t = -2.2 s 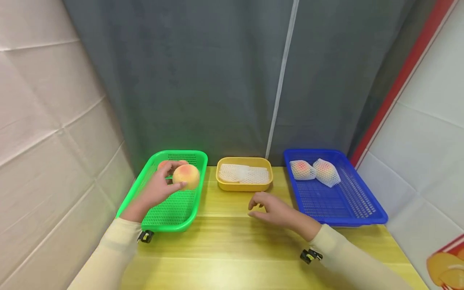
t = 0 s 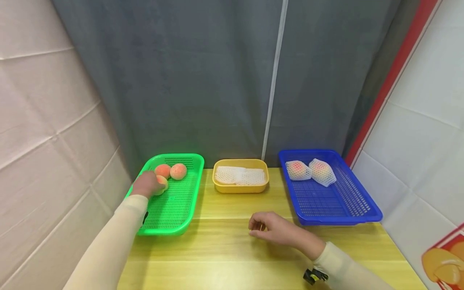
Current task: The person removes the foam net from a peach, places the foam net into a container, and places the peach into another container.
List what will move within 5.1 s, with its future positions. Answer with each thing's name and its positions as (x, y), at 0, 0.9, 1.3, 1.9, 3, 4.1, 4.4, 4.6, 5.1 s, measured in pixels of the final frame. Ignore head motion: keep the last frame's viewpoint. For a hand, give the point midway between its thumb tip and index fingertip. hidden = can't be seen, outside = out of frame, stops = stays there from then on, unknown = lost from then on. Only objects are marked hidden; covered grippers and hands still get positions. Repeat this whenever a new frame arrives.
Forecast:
left hand: (157, 185) (167, 174) (188, 174) (224, 192) (256, 204) (315, 202) (321, 205) stops
right hand: (250, 235) (252, 234) (252, 232) (254, 220) (269, 202) (320, 181) (320, 177) (320, 172) (320, 165)

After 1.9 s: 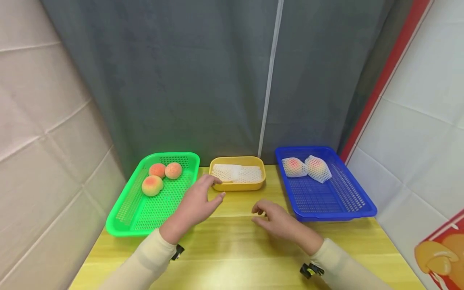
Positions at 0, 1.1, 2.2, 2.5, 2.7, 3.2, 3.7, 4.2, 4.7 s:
yellow-pink peach: (317, 168) (317, 168) (317, 168) (317, 168) (317, 168) (315, 166) (310, 166) (310, 165) (316, 157)
white foam net: (318, 169) (318, 169) (318, 169) (318, 169) (318, 169) (314, 167) (309, 166) (308, 165) (314, 157)
left hand: (222, 191) (253, 202) (312, 199) (318, 202) (317, 203) stops
right hand: (252, 218) (266, 200) (317, 178) (316, 174) (317, 169) (316, 162) (311, 167) (310, 166) (317, 158)

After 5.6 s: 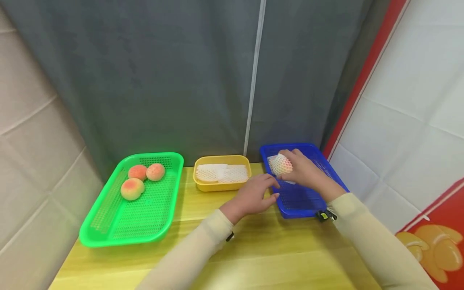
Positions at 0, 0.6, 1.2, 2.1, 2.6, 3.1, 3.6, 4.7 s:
yellow-pink peach: (283, 165) (252, 188) (236, 198) (223, 216) (222, 218) (222, 217) (226, 216) (225, 215)
white foam net: (281, 165) (251, 188) (234, 198) (222, 217) (221, 218) (221, 217) (226, 216) (224, 215)
left hand: (279, 194) (220, 196) (204, 200) (207, 208) (208, 209) (210, 210) stops
right hand: (279, 166) (246, 190) (230, 201) (219, 222) (218, 222) (217, 219) (230, 212) (225, 216)

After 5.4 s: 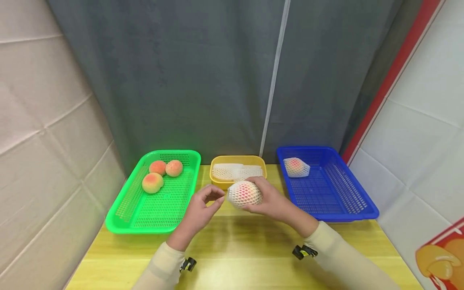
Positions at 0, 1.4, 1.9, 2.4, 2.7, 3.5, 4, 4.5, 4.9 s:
yellow-pink peach: (244, 194) (239, 200) (229, 202) (225, 201) (222, 199) (219, 202) stops
white foam net: (244, 194) (239, 200) (239, 201) (243, 204) (246, 207) (248, 190) (246, 164) (243, 152) (244, 154)
left hand: (225, 198) (233, 204) (229, 204) (227, 203) (223, 200) (219, 201) stops
right hand: (243, 197) (237, 202) (243, 206) (248, 211) (252, 213) (260, 190) (255, 162) (253, 154) (252, 156)

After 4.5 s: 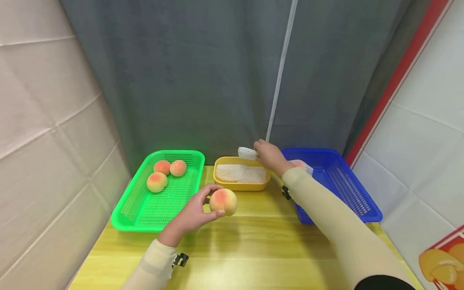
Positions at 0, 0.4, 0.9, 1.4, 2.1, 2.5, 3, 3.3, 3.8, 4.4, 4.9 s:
yellow-pink peach: (223, 202) (223, 201) (223, 201) (222, 200) (220, 200) (217, 200) (214, 197) (195, 183) (173, 166) (175, 170) (179, 178)
white foam net: (248, 153) (249, 155) (245, 167) (244, 170) (246, 168) (252, 167) stops
left hand: (224, 202) (223, 202) (223, 202) (222, 201) (220, 201) (217, 202) (213, 197) (193, 182) (171, 164) (172, 168) (176, 178)
right hand: (257, 155) (256, 157) (248, 170) (247, 173) (249, 168) (250, 172) (255, 200) (259, 217) (260, 222) (260, 225) (259, 228)

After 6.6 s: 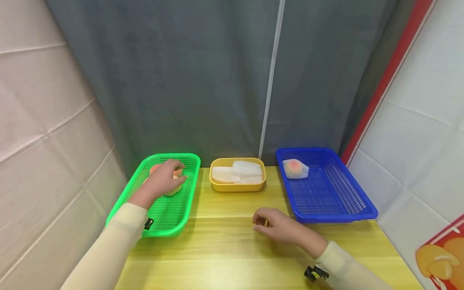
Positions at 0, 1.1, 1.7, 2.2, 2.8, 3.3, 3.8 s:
left hand: (184, 174) (235, 219) (245, 212) (276, 204) (308, 210) (316, 210) (314, 212)
right hand: (253, 228) (253, 225) (263, 215) (296, 198) (309, 191) (310, 180) (304, 169)

